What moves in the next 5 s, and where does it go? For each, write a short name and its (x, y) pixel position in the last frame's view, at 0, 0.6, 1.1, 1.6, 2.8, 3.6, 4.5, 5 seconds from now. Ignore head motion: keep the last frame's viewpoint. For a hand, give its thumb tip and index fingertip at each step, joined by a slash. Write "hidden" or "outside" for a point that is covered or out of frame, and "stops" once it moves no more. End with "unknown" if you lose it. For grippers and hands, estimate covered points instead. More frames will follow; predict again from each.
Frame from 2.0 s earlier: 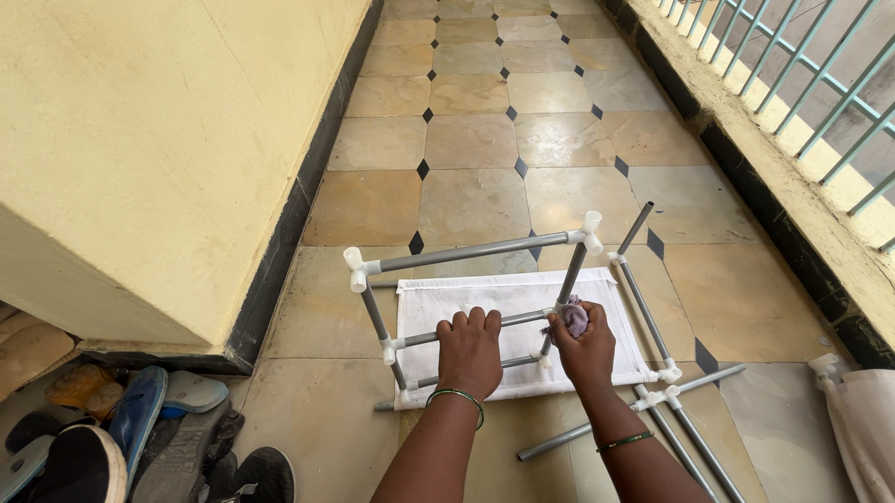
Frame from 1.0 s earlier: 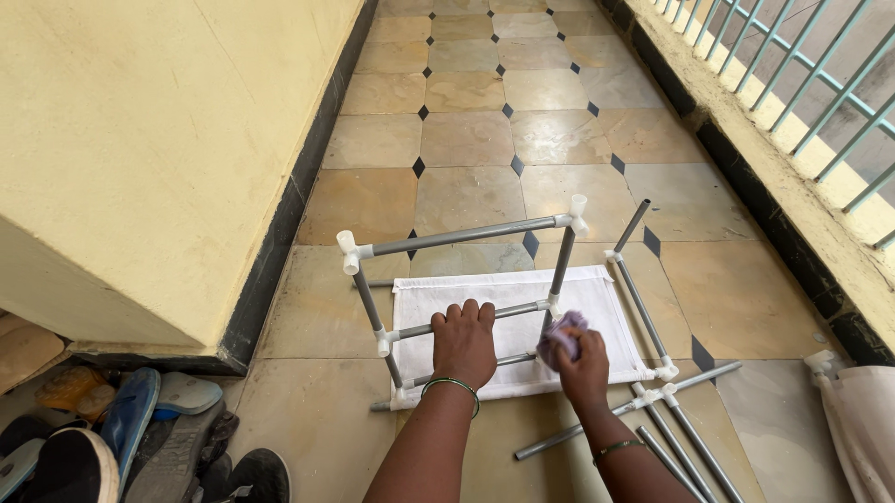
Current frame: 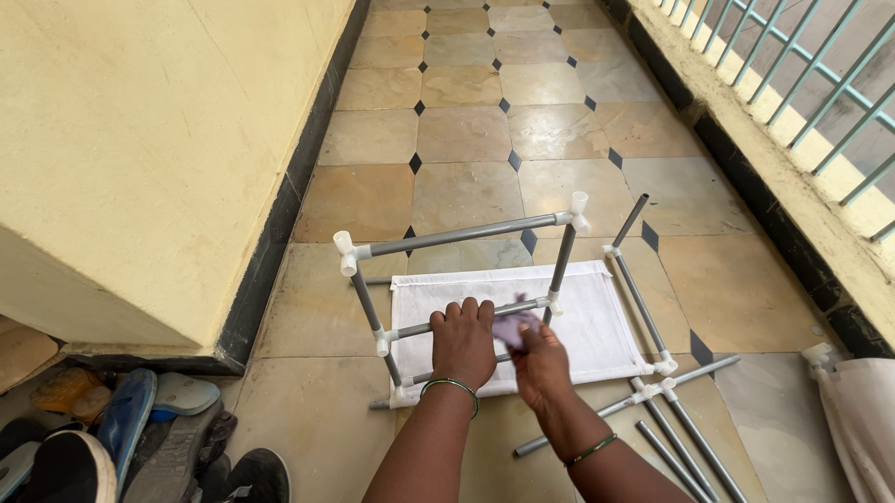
small purple cloth: (515, 326) (518, 328) (530, 295) (517, 304) (455, 321) (426, 330) (475, 320) (526, 314)
left hand: (476, 344)/(481, 319) (479, 343)/(485, 319) (478, 341)/(485, 320) (440, 355)/(446, 329) (402, 330)/(399, 336) stops
right hand: (522, 329)/(519, 317) (537, 325)/(531, 317) (534, 323)/(530, 296) (518, 340)/(501, 313) (468, 361)/(440, 329) (432, 380)/(404, 346) (465, 359)/(456, 340) (543, 325)/(539, 310)

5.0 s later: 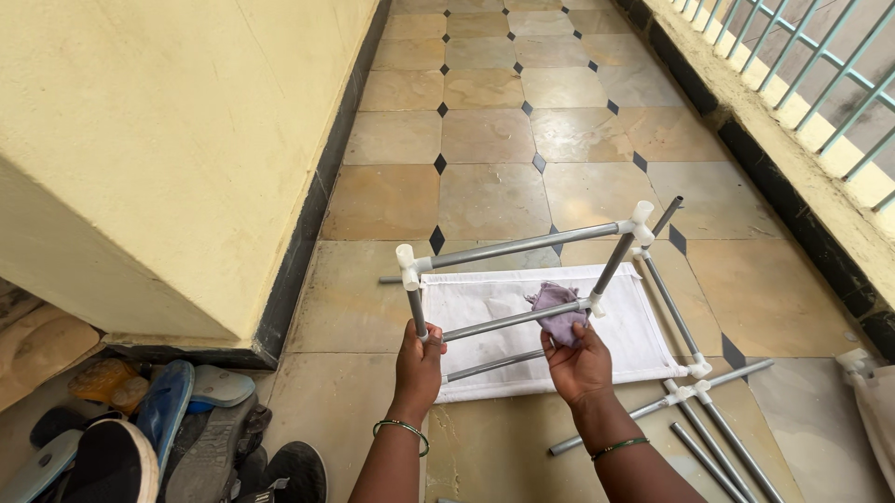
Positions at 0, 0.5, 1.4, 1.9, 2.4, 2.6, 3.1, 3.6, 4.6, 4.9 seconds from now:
grey pipe rack frame with white connectors: (509, 320) (512, 320) (514, 323) (543, 303) (542, 324) stops
small purple cloth: (561, 313) (561, 317) (475, 356) (493, 356) (468, 377) (468, 375) (480, 354) (460, 380) (468, 360) (462, 372)
left hand: (440, 328)/(437, 333) (439, 328)/(438, 333) (440, 329)/(438, 324) (477, 338)/(483, 325) (464, 339)/(468, 329) (461, 339)/(466, 326) (452, 340)/(465, 327) (448, 341)/(457, 333) (455, 341)/(450, 342) (455, 344)/(450, 340)
right hand: (579, 324)/(573, 309) (581, 315)/(569, 305) (487, 349)/(476, 333) (497, 350)/(489, 329) (474, 371)/(464, 358) (473, 370)/(458, 358) (494, 363)/(483, 351) (486, 387)/(460, 365) (452, 366)/(455, 353) (452, 385)/(456, 367)

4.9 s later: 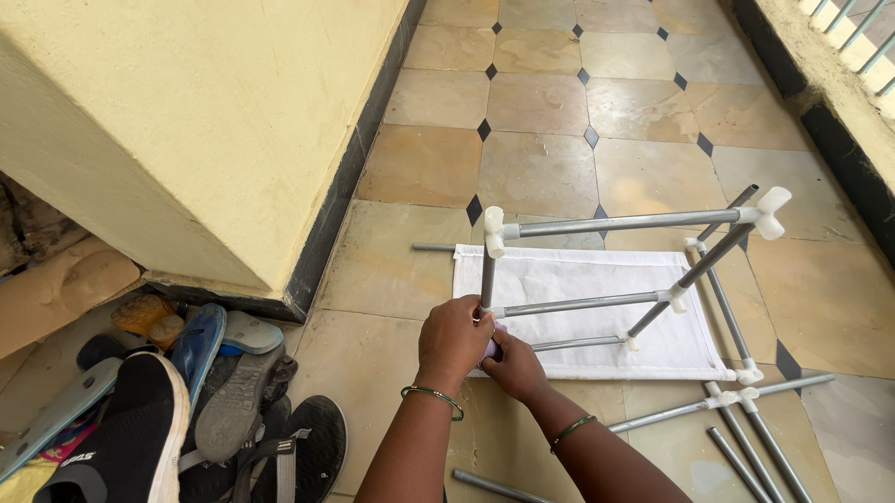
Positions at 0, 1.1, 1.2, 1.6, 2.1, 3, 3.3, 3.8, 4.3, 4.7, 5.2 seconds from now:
small purple cloth: (492, 345) (499, 331) (496, 337) (496, 333) (494, 342) (500, 322) (496, 340) (555, 327) (533, 330) (542, 330) (603, 323)
right hand: (481, 358)/(486, 339) (482, 337)/(486, 326) (482, 346)/(487, 336) (481, 350)/(481, 330) (479, 357)/(484, 345) (485, 327)/(483, 330) (482, 345)/(484, 331) (543, 348)/(544, 339) (526, 355)/(519, 347) (533, 352)/(526, 345) (584, 343)/(578, 335)

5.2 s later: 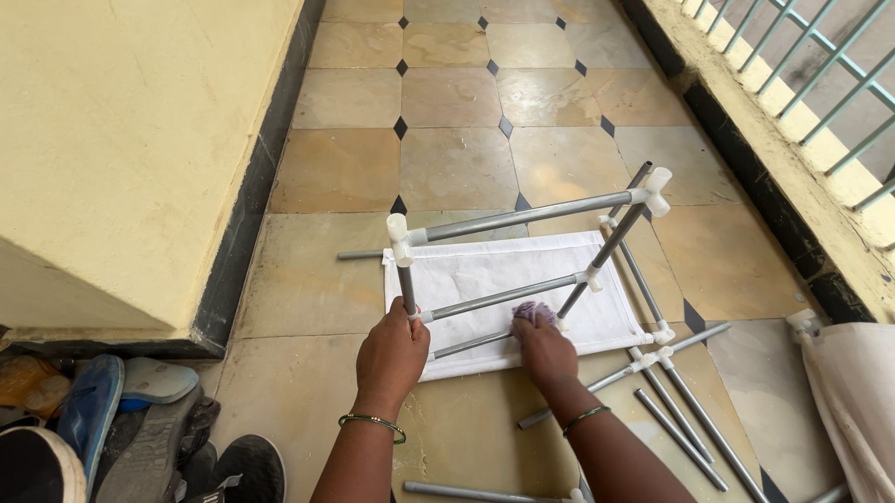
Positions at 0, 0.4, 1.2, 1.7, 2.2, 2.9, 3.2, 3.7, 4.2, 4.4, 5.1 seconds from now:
small purple cloth: (533, 314) (452, 339) (459, 337) (538, 311) (465, 335) (455, 338) (539, 315) (456, 337) (543, 317) (549, 320) (600, 291)
left hand: (417, 324)/(412, 318) (418, 322)/(411, 313) (417, 322)/(411, 316) (417, 321)/(411, 311) (417, 323)/(410, 313) (417, 322)/(409, 310) (415, 322)/(410, 312) (418, 323)/(410, 311) (431, 326)/(396, 286) (518, 352)/(530, 314) (513, 309)/(513, 303)
right hand: (517, 337)/(511, 330) (443, 372)/(432, 360) (451, 361)/(444, 353) (529, 339)/(523, 332) (462, 363)/(449, 355) (455, 367)/(443, 357) (525, 342)/(518, 335) (450, 370)/(441, 363) (529, 336)/(525, 331) (530, 338)/(525, 331) (595, 301)/(597, 277)

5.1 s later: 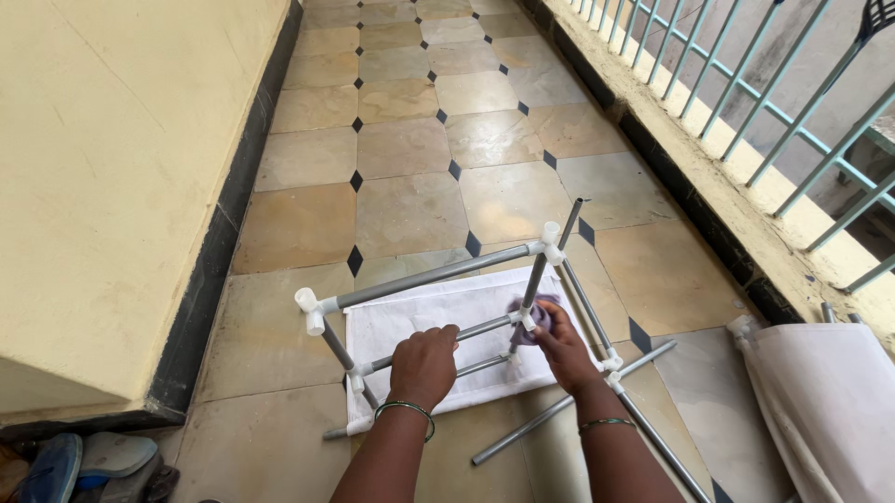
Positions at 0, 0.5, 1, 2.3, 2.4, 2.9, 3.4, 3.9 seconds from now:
grey pipe rack frame with white connectors: (442, 342) (444, 340) (440, 341) (445, 342) (444, 343) (452, 341) (464, 357) (369, 309)
small purple cloth: (534, 319) (520, 336) (517, 345) (549, 391) (562, 386) (606, 403) stops
left hand: (452, 345)/(454, 339) (455, 342)/(457, 333) (454, 341)/(455, 334) (453, 344)/(456, 340) (453, 345)/(456, 338) (381, 441)/(384, 433) (371, 433)/(382, 405) (332, 389)/(345, 377)
right hand: (537, 327)/(539, 304) (516, 344)/(516, 331) (509, 352)/(512, 340) (548, 395)/(541, 370) (552, 393)/(550, 371) (517, 340)/(518, 334) (515, 336)/(527, 337) (462, 357)/(468, 323)

